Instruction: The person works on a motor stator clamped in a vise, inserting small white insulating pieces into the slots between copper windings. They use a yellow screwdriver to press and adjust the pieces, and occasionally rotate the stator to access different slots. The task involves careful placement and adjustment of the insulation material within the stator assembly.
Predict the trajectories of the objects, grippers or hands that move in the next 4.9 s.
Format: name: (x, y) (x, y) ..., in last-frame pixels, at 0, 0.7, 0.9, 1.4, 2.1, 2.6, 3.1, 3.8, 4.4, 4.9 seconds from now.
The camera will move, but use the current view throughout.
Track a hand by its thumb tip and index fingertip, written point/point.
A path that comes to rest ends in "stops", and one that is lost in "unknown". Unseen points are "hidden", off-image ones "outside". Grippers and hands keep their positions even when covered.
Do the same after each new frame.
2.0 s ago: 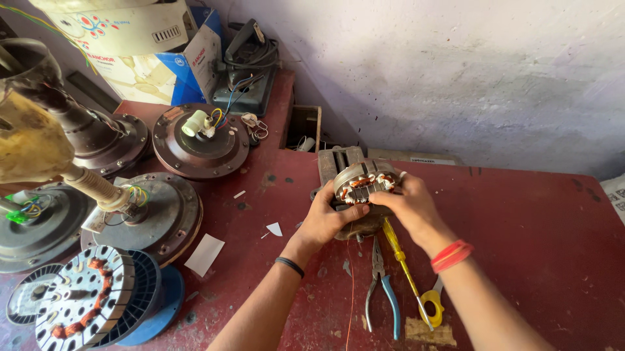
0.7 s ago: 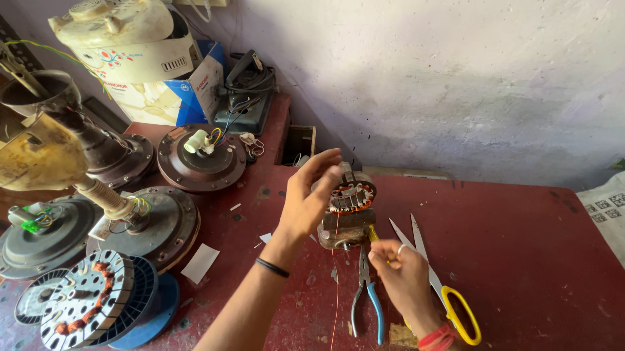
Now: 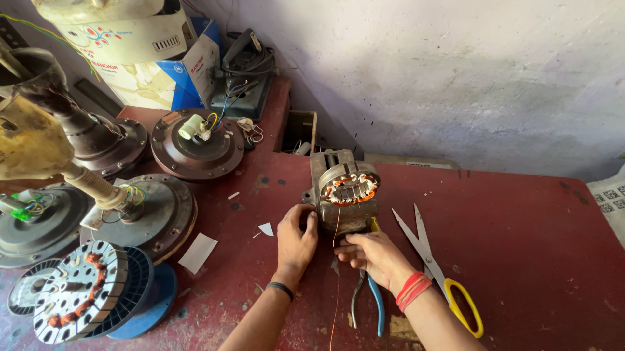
yellow screwdriver: (375, 226) (399, 265) (399, 264) (401, 233) (387, 218) (352, 216) (293, 223) (307, 244) (419, 253) (419, 280)
loose copper wire strand: (338, 278) (338, 278) (338, 278) (338, 278) (338, 278) (338, 278) (338, 278) hidden hidden (315, 316)
left hand: (312, 212)/(311, 208) (352, 238)/(323, 200) (351, 235)/(327, 198) (343, 232)/(324, 201) (343, 242)/(325, 198) (345, 243)/(327, 198) (342, 231)/(334, 200) (342, 242)/(325, 199) (305, 206)/(315, 219) (340, 225)/(337, 232)
right hand: (349, 237)/(342, 242) (383, 254)/(396, 237) (392, 242)/(395, 235) (420, 224)/(468, 185) (392, 223)/(435, 191) (351, 231)/(376, 195) (279, 254)/(269, 227) (316, 251)/(308, 226) (405, 249)/(415, 230) (397, 196)/(407, 194)

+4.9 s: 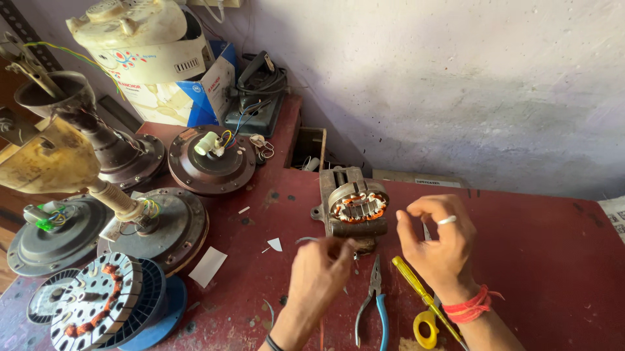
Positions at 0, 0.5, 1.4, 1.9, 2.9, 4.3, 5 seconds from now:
yellow screwdriver: (428, 299) (428, 299) (428, 299) (432, 279) (439, 241) (405, 194) (478, 142)
loose copper wire strand: (322, 333) (321, 318) stops
left hand: (348, 241)/(344, 248) (342, 186)/(346, 186) (349, 188)/(348, 196) (331, 187)/(351, 173) (356, 221)/(350, 195) (354, 219)/(347, 194) (356, 215)/(342, 200)
right hand: (404, 213)/(414, 211) (358, 221)/(355, 210) (351, 222)/(352, 215) (385, 243)/(384, 240) (428, 250)/(436, 245) (381, 198)/(399, 198) (470, 133)/(484, 127)

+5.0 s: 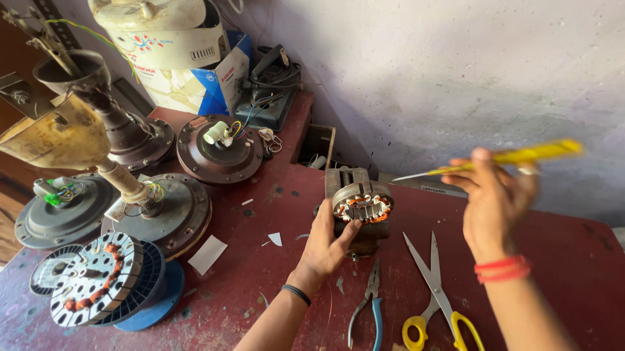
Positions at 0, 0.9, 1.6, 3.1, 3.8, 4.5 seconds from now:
yellow screwdriver: (488, 161) (422, 157) (429, 173) (426, 168) (460, 240) (416, 205)
left hand: (358, 221)/(345, 205) (358, 217)/(347, 202) (360, 223)/(354, 201) (363, 229)/(358, 205) (360, 235)/(357, 199) (360, 231)/(351, 197)
right hand: (481, 151)/(496, 146) (414, 159)/(417, 156) (424, 172)/(424, 168) (425, 152)/(426, 158) (433, 230)/(453, 229) (395, 197)/(413, 196)

